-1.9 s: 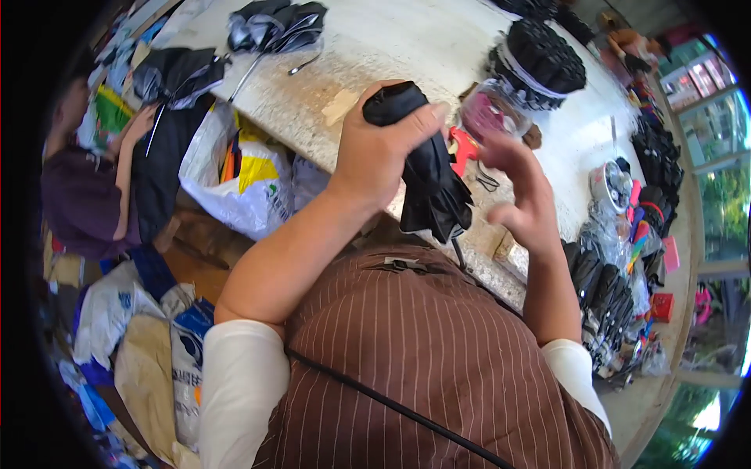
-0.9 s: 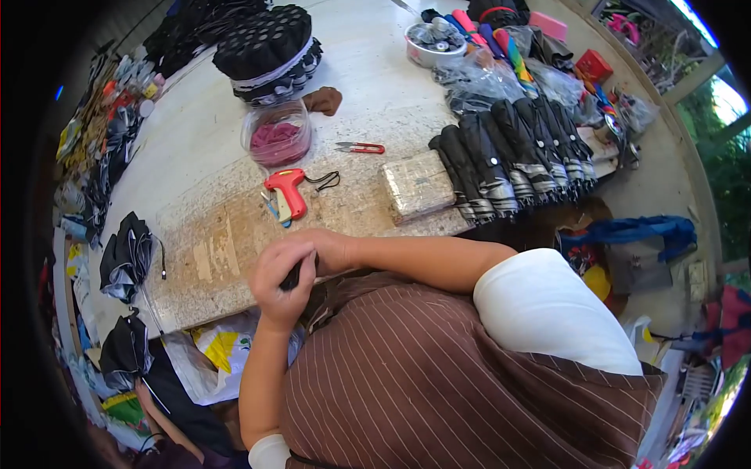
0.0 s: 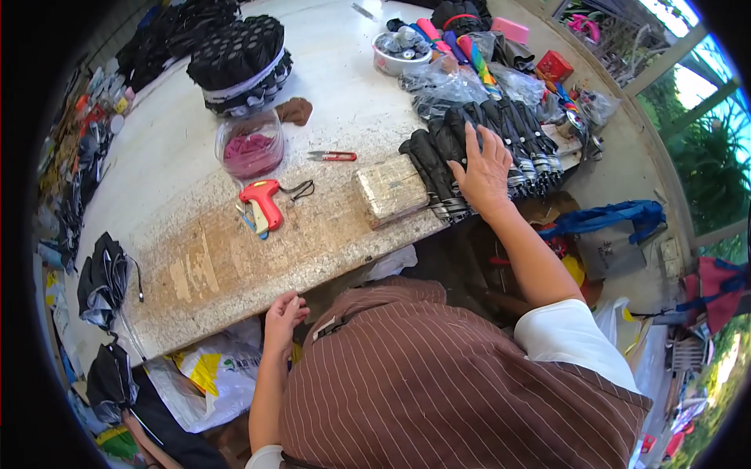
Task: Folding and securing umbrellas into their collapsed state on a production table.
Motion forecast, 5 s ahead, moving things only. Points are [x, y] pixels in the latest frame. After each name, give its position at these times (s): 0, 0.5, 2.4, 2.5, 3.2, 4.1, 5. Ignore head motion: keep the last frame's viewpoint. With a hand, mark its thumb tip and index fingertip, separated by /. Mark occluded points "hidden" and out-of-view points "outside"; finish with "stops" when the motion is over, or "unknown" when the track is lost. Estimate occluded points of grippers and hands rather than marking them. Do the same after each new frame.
black folding umbrella: [103, 281] [103, 281] [219, 155] [214, 152] [231, 224] [218, 100] [123, 157]
left hand: [295, 300]/[296, 293] [306, 299]/[308, 296] [257, 301]/[252, 297] [259, 309]/[254, 305] [226, 378]/[224, 382] [155, 347]/[145, 345] [143, 352]/[136, 342]
right hand: [456, 161]/[471, 124] [335, 213]/[304, 195] [182, 141]/[168, 114] [188, 131]/[182, 100] [359, 133]/[359, 122] [249, 100]/[243, 87] [115, 156]/[111, 148]

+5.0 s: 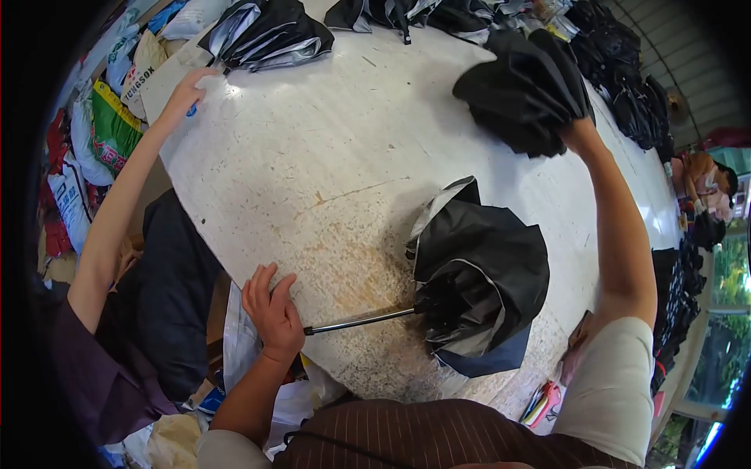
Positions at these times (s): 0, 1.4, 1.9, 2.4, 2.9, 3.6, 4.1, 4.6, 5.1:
black folding umbrella: [522, 91] [496, 94] [658, 317] [598, 459] [549, 467] [649, 413] [653, 433] hidden hidden
loose black umbrella with silver trim: hidden [325, 91] [309, 229] stops
left hand: [287, 299]/[293, 279] [291, 296]/[297, 279] [310, 303]/[279, 279] [470, 410]/[478, 408] [431, 425]/[443, 414] [550, 468]/[558, 453] outside outside outside
right hand: [554, 112]/[558, 95] [533, 130]/[532, 120] [678, 373]/[694, 339] unknown

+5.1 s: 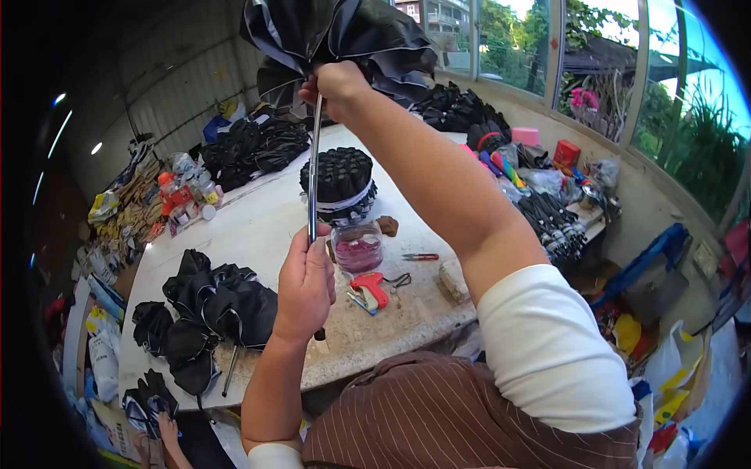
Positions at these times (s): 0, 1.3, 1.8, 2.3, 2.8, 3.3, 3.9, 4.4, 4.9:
black folding umbrella: [334, 41] [269, 66] [234, 179] [283, 201] [243, 303] [282, 291] [303, 250] [345, 264] [393, 277]
left hand: [317, 243]/[327, 230] [324, 381]/[335, 362] [296, 367]/[306, 348] [300, 339]/[275, 310] [259, 328]/[249, 322] [235, 294]/[242, 279] [258, 273]/[264, 255] [296, 320]/[283, 305] [291, 348]/[289, 341]
right hand: [299, 78]/[289, 85] [304, 45]/[279, 56] [274, 249]/[259, 260] [317, 145]/[286, 146] [290, 326]/[295, 351] [368, 323]/[368, 330] [328, 309]/[304, 291] [346, 301]/[345, 274] [392, 272]/[384, 271]

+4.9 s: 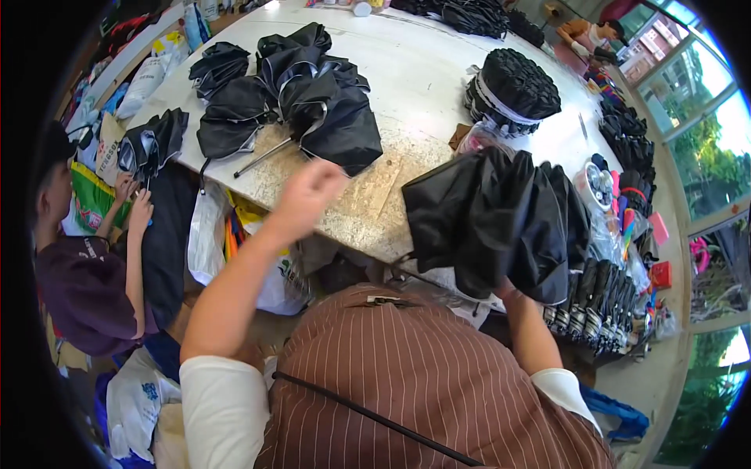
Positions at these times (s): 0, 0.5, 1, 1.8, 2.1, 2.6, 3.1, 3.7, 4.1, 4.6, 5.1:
black folding umbrella: [499, 223] [497, 229] [484, 215] [437, 232] [448, 216] [449, 232] [446, 252] [538, 229] [524, 216] [424, 180] [420, 196]
left hand: [355, 199]/[358, 189] [374, 198]/[372, 187] [450, 271]/[440, 218] [449, 182]/[457, 212] [419, 201]/[409, 206] [442, 203]/[441, 195] [442, 154]/[471, 126] [447, 158]/[451, 158] [475, 219]/[491, 207] [383, 183]/[412, 155] [384, 166]/[402, 140]
right hand: [505, 220]/[494, 208] [497, 227]/[505, 205] [482, 228]/[488, 204] [470, 226]/[478, 215] [479, 230]/[487, 224] [483, 229]/[483, 221] [499, 217]/[490, 216] [537, 238]/[528, 242] [544, 212]/[530, 203] [428, 243]/[412, 255] [428, 254]/[411, 259]

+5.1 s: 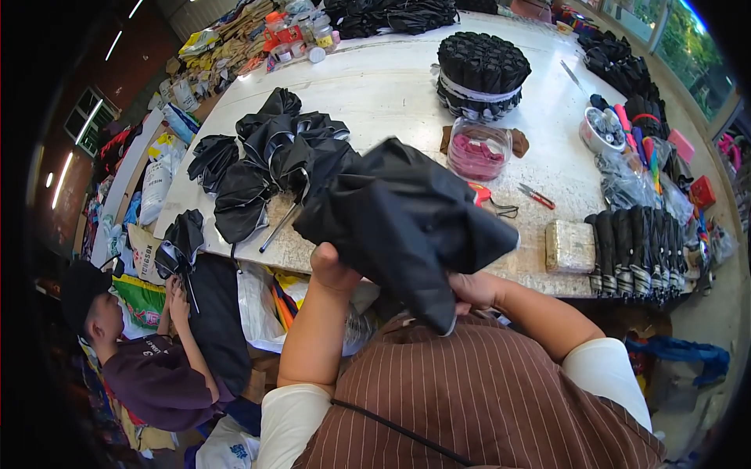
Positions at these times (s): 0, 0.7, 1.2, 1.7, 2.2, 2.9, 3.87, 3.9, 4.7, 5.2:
black folding umbrella: [405, 229] [369, 309] [389, 356] [411, 361] [389, 289] [404, 298] [404, 312] [403, 314] [376, 319] [373, 232]
left hand: [350, 222]/[366, 186] [367, 308]/[358, 266] [341, 380]/[391, 300] [358, 390]/[407, 300] [336, 262]/[307, 215] [390, 275]/[365, 210] [389, 320]/[376, 296] [386, 317]/[373, 293] [351, 313]/[314, 278] [388, 200]/[321, 126]
right hand: [435, 277]/[425, 285] [446, 355]/[456, 334] [447, 317]/[426, 306] [487, 333]/[468, 299] [423, 164]/[388, 133] [432, 323]/[393, 291] [424, 271]/[421, 263] [415, 272]/[413, 263] [483, 290]/[479, 258] [399, 310]/[385, 257]

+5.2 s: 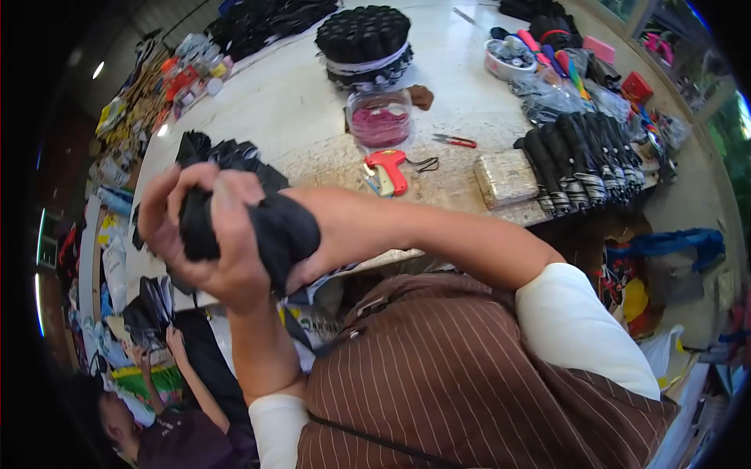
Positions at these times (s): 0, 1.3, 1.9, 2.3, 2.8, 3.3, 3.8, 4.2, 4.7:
black folding umbrella: [252, 232] [280, 211] [259, 209] [241, 229] [317, 210] [325, 237] [329, 255] [283, 230] [361, 223]
left hand: [234, 197]/[155, 163] [278, 200]/[262, 189] [245, 195]/[232, 188] [228, 216]/[210, 211] [225, 192]/[242, 183] [290, 204]/[302, 211] [305, 216]/[309, 224] [275, 193]/[276, 202] [389, 217]/[375, 195]
right hand: [324, 298]/[294, 252] [378, 194]/[366, 170] [327, 240]/[319, 232] [364, 253]/[357, 244] [326, 233]/[318, 227] [352, 188]/[343, 180] [367, 256]/[340, 247] [391, 223]/[361, 199] [389, 266]/[372, 213]

